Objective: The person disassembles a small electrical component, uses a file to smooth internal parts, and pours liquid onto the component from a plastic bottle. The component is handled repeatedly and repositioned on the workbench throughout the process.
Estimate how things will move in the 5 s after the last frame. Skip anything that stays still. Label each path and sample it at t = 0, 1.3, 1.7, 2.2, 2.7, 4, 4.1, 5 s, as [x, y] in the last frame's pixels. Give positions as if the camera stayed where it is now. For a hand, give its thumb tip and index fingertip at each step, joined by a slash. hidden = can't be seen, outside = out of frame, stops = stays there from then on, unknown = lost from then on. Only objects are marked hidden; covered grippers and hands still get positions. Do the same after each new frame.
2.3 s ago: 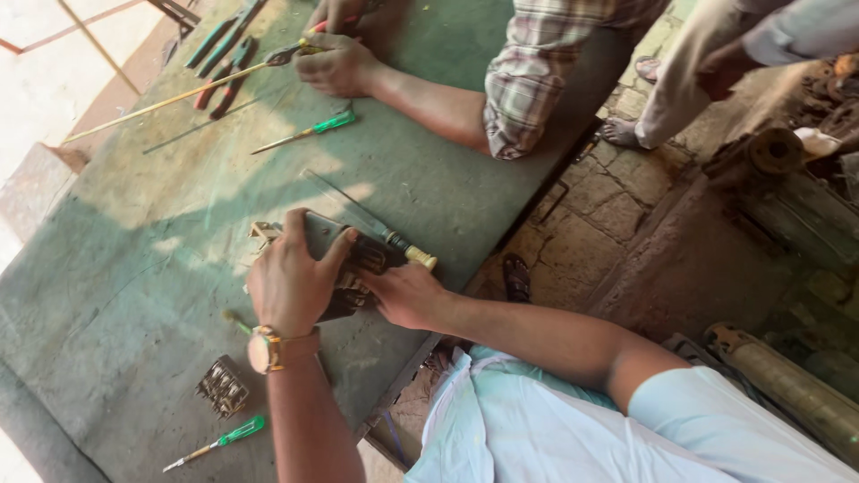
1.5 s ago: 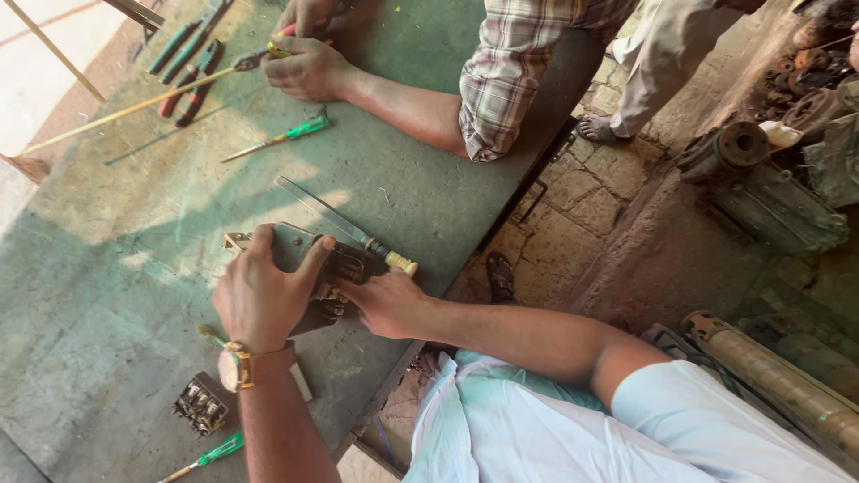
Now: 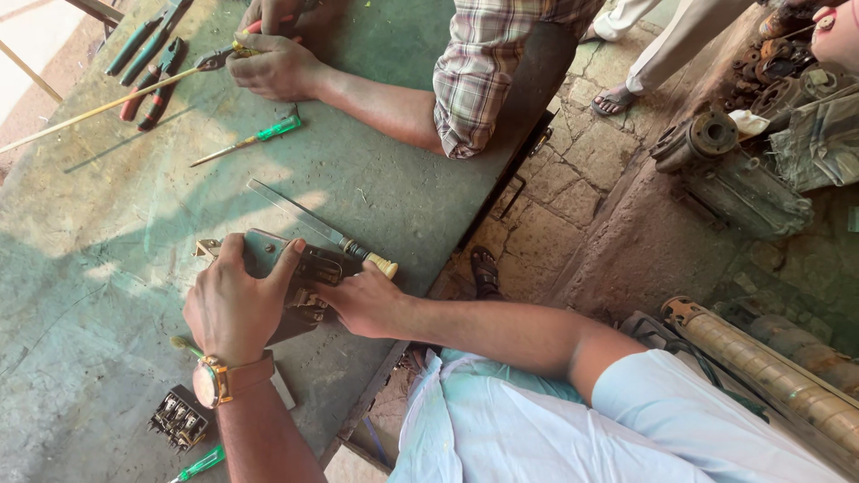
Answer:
left hand: [302, 245]/[251, 261] [292, 254]/[235, 263] [287, 251]/[234, 271] [283, 252]/[226, 265] [289, 251]/[233, 267] [302, 239]/[255, 260] stops
right hand: [328, 311]/[288, 282] [337, 310]/[287, 277] [329, 311]/[289, 280] [330, 307]/[287, 284] [331, 313]/[286, 284] [337, 328]/[307, 281] [339, 326]/[315, 284] [333, 316]/[316, 289]

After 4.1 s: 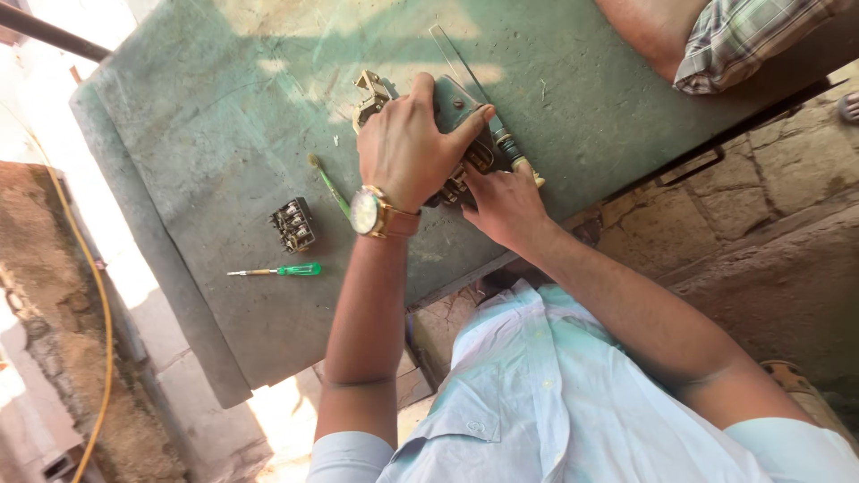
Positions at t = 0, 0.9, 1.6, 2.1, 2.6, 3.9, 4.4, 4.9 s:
grey-green metal starter box: [459, 138] [456, 140] [447, 129] [460, 129] [460, 129] [478, 101] [514, 60] [501, 71]
left hand: [491, 110]/[430, 109] [492, 106]/[427, 110] [483, 96]/[414, 103] [494, 103]/[428, 107] [499, 103]/[434, 99] [509, 88]/[444, 72] unknown
right hand: [462, 213]/[458, 162] [469, 200]/[465, 167] [481, 148]/[479, 139] [480, 194]/[468, 142] [489, 195]/[471, 143] [503, 177]/[492, 139] [511, 171]/[502, 129] [513, 170]/[512, 142]

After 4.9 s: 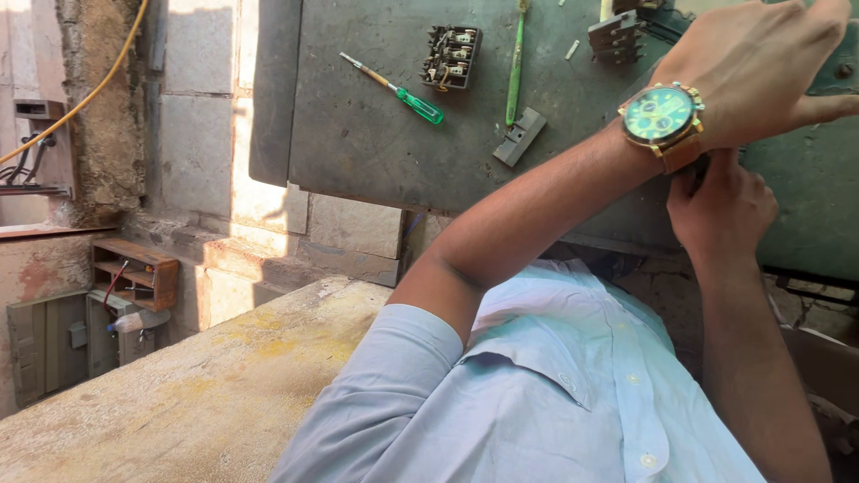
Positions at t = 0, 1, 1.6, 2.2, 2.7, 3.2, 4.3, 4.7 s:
grey-green metal starter box: [832, 74] [855, 96] [660, 123] outside [829, 101] [812, 101] [766, 6] [539, 62]
left hand: outside/[843, 8] outside/[853, 28] outside/[856, 48] outside unknown
right hand: [688, 175]/[718, 149] [695, 181]/[725, 185] [709, 196]/[732, 190] [703, 175]/[732, 173] [692, 188]/[722, 167] [703, 147]/[700, 160] [837, 230]/[834, 230] [736, 195]/[734, 189]

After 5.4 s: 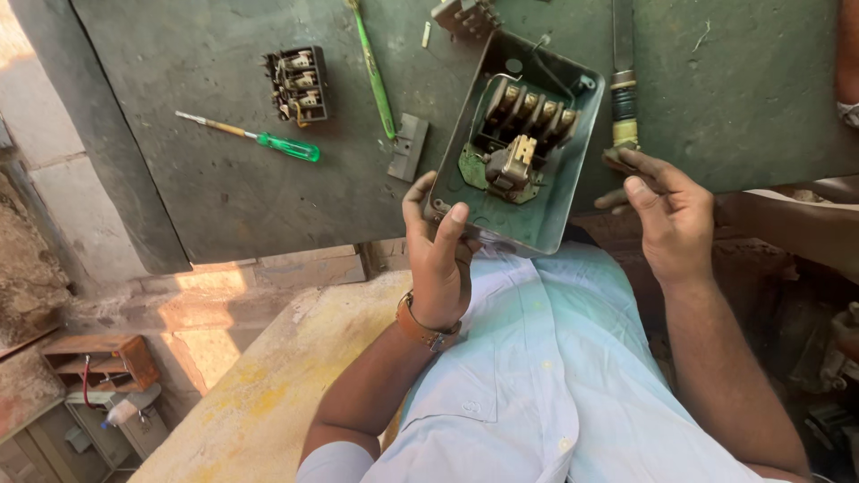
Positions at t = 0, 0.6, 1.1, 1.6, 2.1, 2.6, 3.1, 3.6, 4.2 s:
grey-green metal starter box: [517, 145] [541, 139] [530, 148] [568, 117] stops
small scrap of sandpaper: [615, 158] [662, 128] [661, 126] hidden hidden hidden hidden hidden hidden
left hand: [457, 205]/[435, 171] [519, 211]/[464, 160] [505, 242]/[460, 187] [552, 225]/[498, 169] [564, 227]/[573, 205] [692, 296]/[716, 285] [791, 331]/[799, 321] outside outside
right hand: [632, 180]/[624, 155] [683, 149]/[669, 122] [682, 143]/[669, 124] [710, 88]/[744, 14] [681, 211]/[664, 190] [709, 321]/[708, 306] [854, 422]/outside outside outside

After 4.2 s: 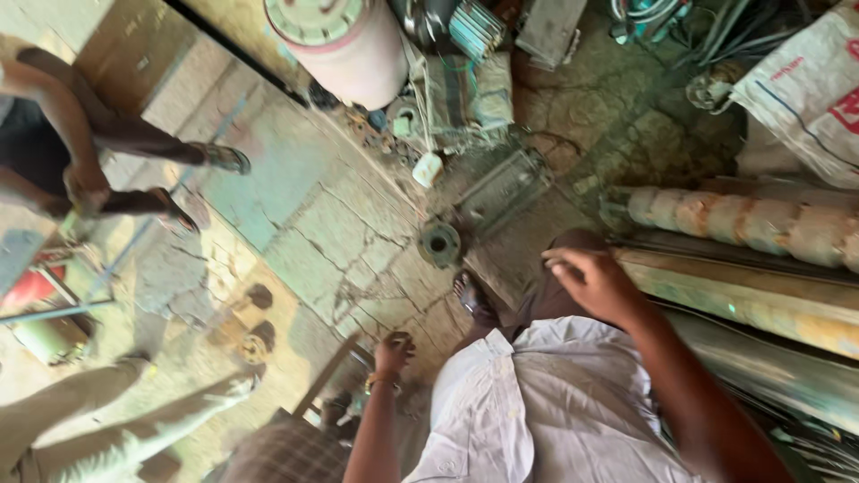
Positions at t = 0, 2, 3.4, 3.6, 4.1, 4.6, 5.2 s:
plastic bottle with blue cap: hidden [367, 83] outside outside outside outside outside
left hand: [430, 309]/[429, 303] [537, 439]/[535, 439] outside outside outside outside outside
right hand: [538, 260]/[531, 246] [350, 74]/[348, 40] outside outside outside outside outside

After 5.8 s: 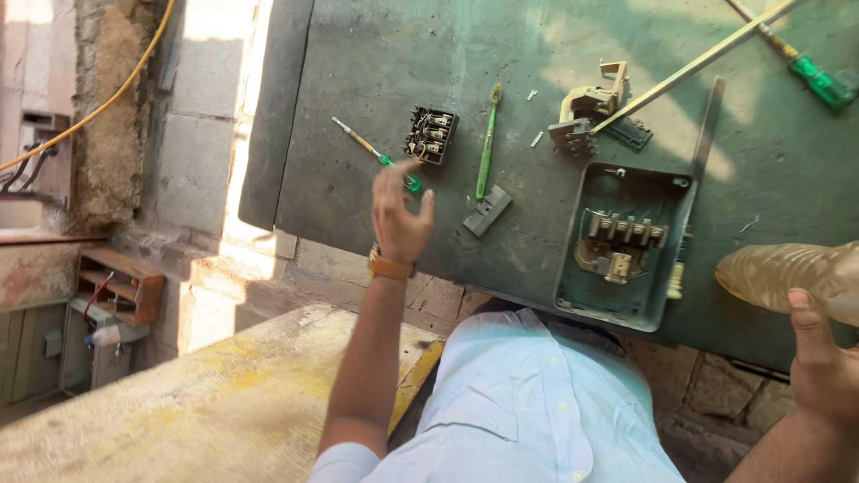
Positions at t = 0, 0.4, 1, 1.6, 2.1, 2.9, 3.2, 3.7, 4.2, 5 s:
black electrical contact block: [429, 136] [431, 144] [419, 122] [562, 266] [596, 325] [584, 286] [609, 277] [628, 282] [635, 278] [651, 278]
plastic bottle with blue cap: [799, 278] [789, 325] [801, 296] [812, 273] [789, 276] [845, 274] [856, 288] [853, 312] [833, 296] outside
left hand: [431, 185]/[421, 150] [427, 161]/[450, 108] [416, 154]/[429, 56] [511, 298]/[553, 162] [516, 320]/[616, 200] [521, 249]/[599, 243] [572, 258]/[611, 232] [599, 288]/[615, 223] [608, 294]/[613, 213] [607, 306]/[655, 206]
right hand: [797, 309]/[809, 296] [732, 324]/[850, 341] [737, 290]/outside [814, 287]/[851, 267] [818, 297]/[829, 275] [790, 290]/outside [792, 298]/outside [784, 315]/outside [771, 301]/outside outside

